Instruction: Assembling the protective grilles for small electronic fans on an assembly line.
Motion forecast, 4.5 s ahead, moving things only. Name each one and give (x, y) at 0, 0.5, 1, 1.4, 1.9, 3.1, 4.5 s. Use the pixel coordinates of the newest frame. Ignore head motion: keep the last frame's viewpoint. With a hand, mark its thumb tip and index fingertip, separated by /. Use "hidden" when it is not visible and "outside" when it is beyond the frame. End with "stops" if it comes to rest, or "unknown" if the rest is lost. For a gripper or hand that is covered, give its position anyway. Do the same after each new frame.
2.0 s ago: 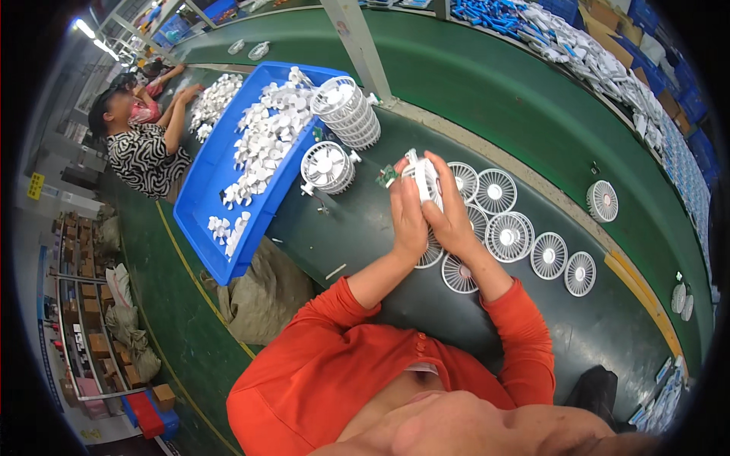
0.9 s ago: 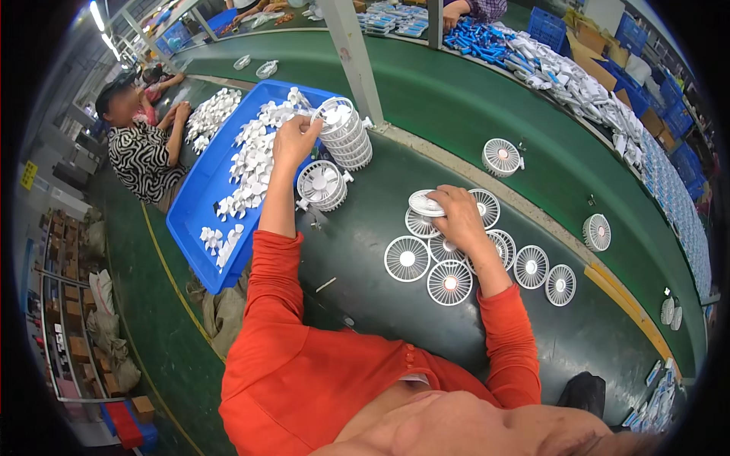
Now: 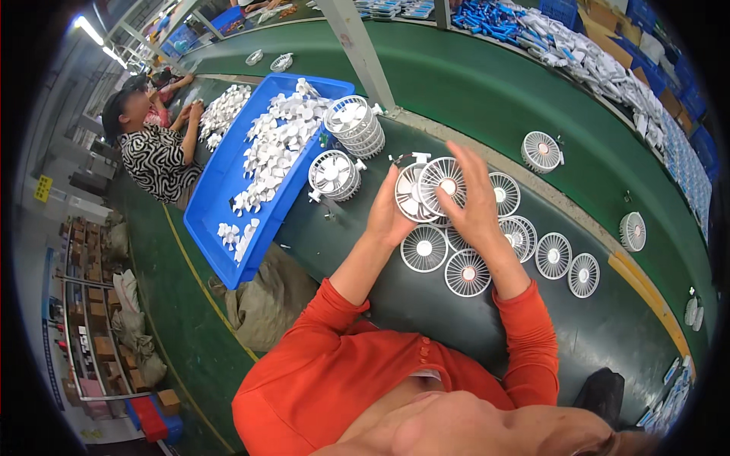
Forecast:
white mini fan housing: (415, 192) (420, 200) (437, 186) (539, 154) (570, 154) stops
white mini fan housing: (348, 115) (348, 115) (348, 115) (348, 115) (354, 112) (433, 199) (443, 183)
round white fan grille: (445, 186) (427, 201) (438, 187) (537, 152) hidden hidden hidden
round white fan grille: (501, 194) (501, 194) (501, 194) (501, 194) (491, 197) (433, 202) (446, 185)
left hand: (391, 165)/(424, 160) (392, 182)/(410, 166) (424, 188)/(415, 157) (356, 138)/(343, 122) (336, 115)/(327, 117) (414, 170)/(443, 164) (429, 174)/(434, 162)
right hand: (440, 191)/(450, 148) (412, 227)/(426, 165) (441, 186)/(440, 157) (535, 155)/(555, 138) (479, 213)/(483, 177) (439, 203)/(437, 170) (454, 183)/(460, 148)

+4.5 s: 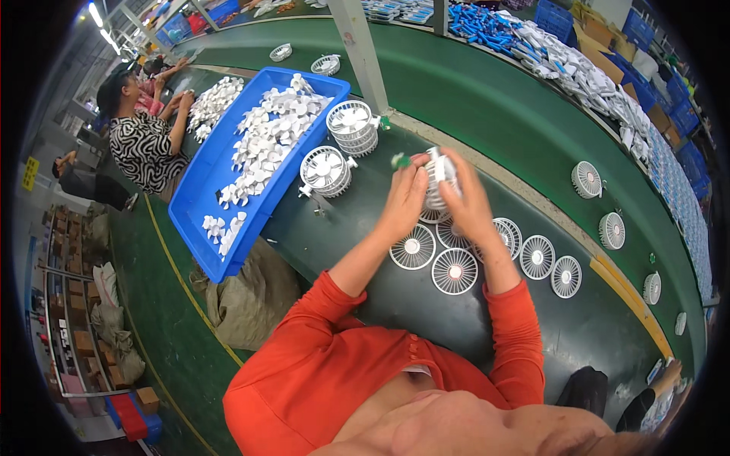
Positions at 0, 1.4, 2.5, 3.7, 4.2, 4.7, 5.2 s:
white mini fan housing: (439, 180) (608, 193) stops
white mini fan housing: (350, 120) (407, 169) (445, 175) (567, 152) stops
white mini fan housing: (326, 65) (326, 65) (326, 65) (326, 65) (392, 82) (422, 93) (475, 132)
round white fan grille: (433, 212) (446, 185) (451, 176) hidden hidden hidden hidden
round white fan grille: (412, 246) (412, 246) (412, 246) (412, 246) (412, 246) (418, 226) (504, 156)
left hand: (423, 172)/(427, 162) (387, 153)/(399, 148) (424, 175)/(417, 151) (398, 119)/(397, 103) (419, 81)/(402, 61) (422, 92)/(414, 83) (468, 121)/(465, 118)
right hand: (446, 183)/(454, 150) (442, 186)/(444, 170) (449, 177)/(456, 148) (493, 186)/(501, 166) (418, 246)/(412, 206) (418, 235)/(410, 201) (501, 169)/(507, 158)

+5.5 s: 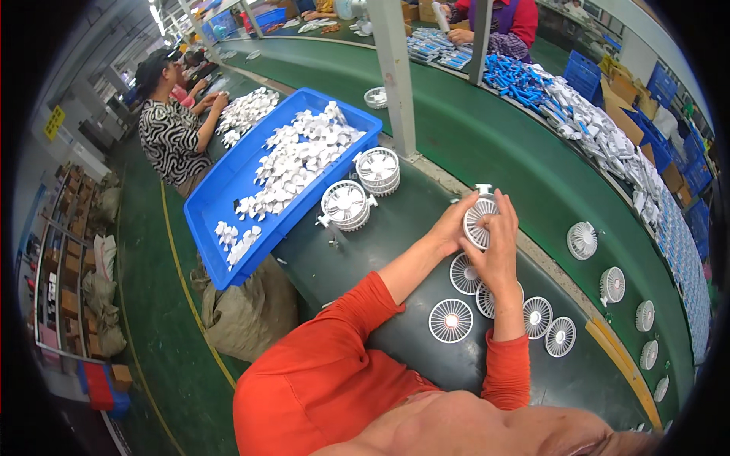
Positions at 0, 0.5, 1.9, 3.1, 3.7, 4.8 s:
white mini fan housing: (480, 222) (473, 232) (632, 273) stops
white mini fan housing: (376, 98) (376, 98) (376, 98) (376, 98) (444, 126) (471, 228)
round white fan grille: (467, 274) (467, 274) (469, 271) (453, 243) (459, 249) (475, 228)
left hand: (473, 192)/(490, 196) (466, 201)/(480, 199) (380, 407)/(380, 393) (406, 328)/(414, 308) (449, 129)/(428, 109) (460, 203)/(480, 206)
right hand: (469, 237)/(485, 224) (459, 242)/(483, 202) (464, 273)/(468, 246) (436, 263)/(451, 228) (450, 271)/(461, 237) (459, 245)/(479, 204)

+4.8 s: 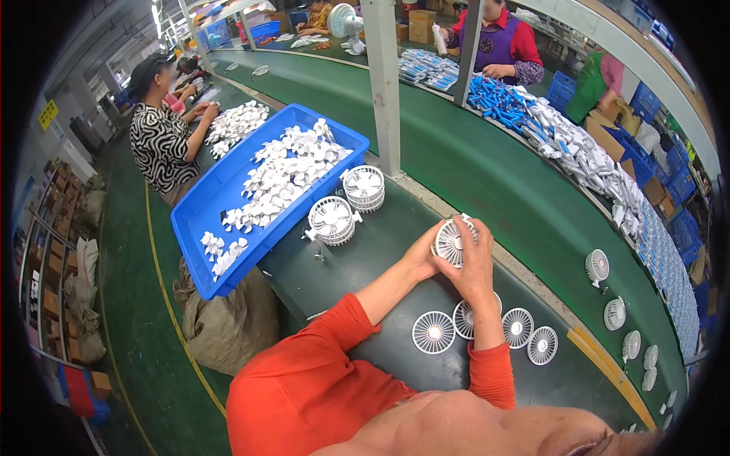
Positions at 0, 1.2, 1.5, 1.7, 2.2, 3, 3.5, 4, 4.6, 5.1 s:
white mini fan housing: (453, 243) (519, 238) (543, 257) stops
white mini fan housing: (363, 184) (363, 184) (363, 184) (364, 183) (378, 179) (476, 264) (432, 266) (439, 257) (528, 220) (528, 220)
white mini fan housing: hidden hidden hidden hidden hidden (372, 194) (372, 194) (372, 194) (383, 196) (391, 176)
round white fan grille: (456, 243) (520, 238) hidden hidden hidden hidden hidden hidden hidden hidden
round white fan grille: (469, 318) (469, 318) (469, 318) (470, 318) (478, 312) (494, 282) (448, 279) (434, 262) hidden hidden
round white fan grille: hidden (487, 308) (487, 308) (487, 308) (487, 308) (487, 308) (487, 308) (487, 308) (477, 322) (486, 282)
left hand: (441, 220)/(460, 222) (408, 214)/(403, 193) (350, 182)/(341, 177) (357, 185)/(345, 180) (359, 158)/(361, 152) (455, 238)/(475, 240) (421, 262)/(436, 245) (429, 256)/(433, 241) (382, 189)/(384, 173) (382, 163)/(379, 158)
right hand: (440, 259)/(460, 220) (515, 235)/(537, 221) (496, 271)/(507, 252) (472, 310)/(486, 284) (466, 295)/(481, 289) (455, 279)/(474, 276) (423, 291)/(458, 252) (429, 271)/(451, 241) (458, 342)/(478, 309) (501, 283)/(489, 272)

